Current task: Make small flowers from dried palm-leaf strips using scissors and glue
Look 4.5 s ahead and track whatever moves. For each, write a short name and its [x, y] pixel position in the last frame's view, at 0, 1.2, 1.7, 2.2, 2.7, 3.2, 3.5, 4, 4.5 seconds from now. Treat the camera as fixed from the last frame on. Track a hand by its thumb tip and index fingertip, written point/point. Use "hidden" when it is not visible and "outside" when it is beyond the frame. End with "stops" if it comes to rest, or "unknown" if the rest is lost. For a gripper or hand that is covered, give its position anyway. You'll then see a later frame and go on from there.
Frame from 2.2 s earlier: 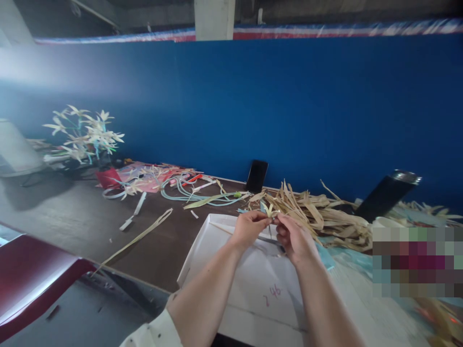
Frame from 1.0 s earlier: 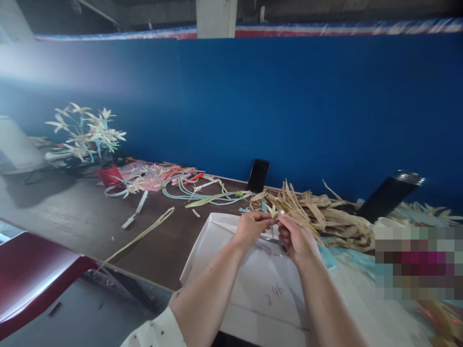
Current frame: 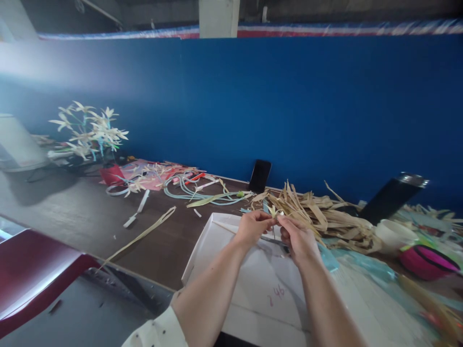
yellow hot glue gun: [437, 311] hidden hidden hidden [314, 242] [308, 241] stops

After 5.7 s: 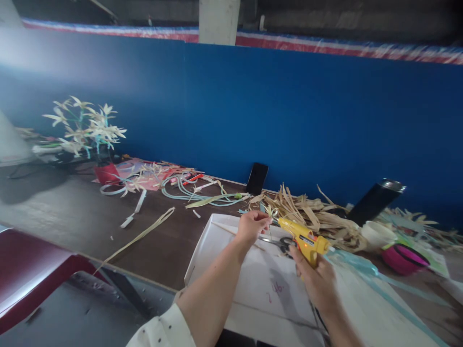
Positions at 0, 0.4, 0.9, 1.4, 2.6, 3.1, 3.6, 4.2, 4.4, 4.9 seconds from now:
yellow hot glue gun: [305, 239] [308, 240] [309, 240] [306, 239] hidden hidden [413, 292] stops

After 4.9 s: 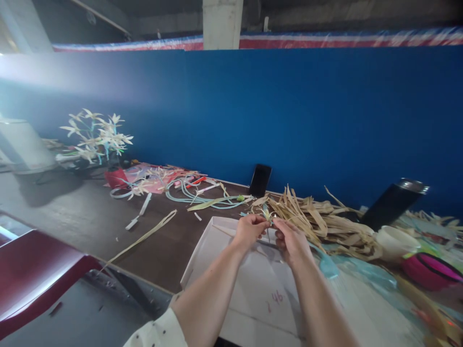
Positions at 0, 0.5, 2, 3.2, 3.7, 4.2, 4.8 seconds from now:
right hand: [273, 219]/[275, 220] [274, 219]/[275, 222] [274, 219]/[276, 225] [286, 214]/[283, 218] [276, 217]/[284, 208] [277, 218]/[282, 209] [278, 218]/[280, 209]

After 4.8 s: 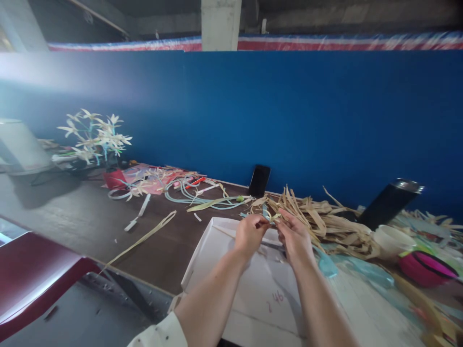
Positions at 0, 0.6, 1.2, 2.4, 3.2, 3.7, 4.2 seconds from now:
right hand: [278, 218]/[280, 209] [277, 218]/[280, 208] [276, 218]/[279, 208] [280, 216]/[279, 218] stops

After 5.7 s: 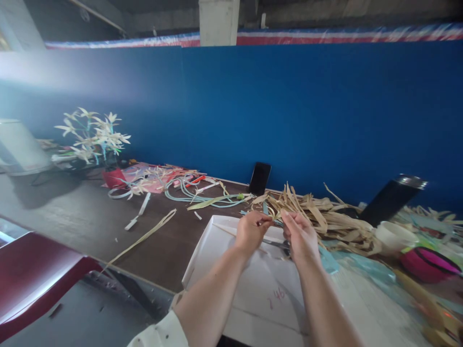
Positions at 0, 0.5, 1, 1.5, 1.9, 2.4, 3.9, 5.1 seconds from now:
left hand: [271, 222]/[271, 220] [268, 220]/[270, 218] [267, 220]/[269, 219] [268, 219]/[269, 219] [268, 220]/[270, 220] [267, 220]/[270, 219] [276, 227]/[277, 226] [273, 229]/[273, 230]
right hand: [284, 213]/[282, 217] [282, 213]/[280, 216] [280, 214]/[280, 216] [280, 214]/[281, 216] [281, 213]/[281, 216] [280, 214]/[282, 218] [281, 220]/[287, 226] [280, 222]/[284, 228]

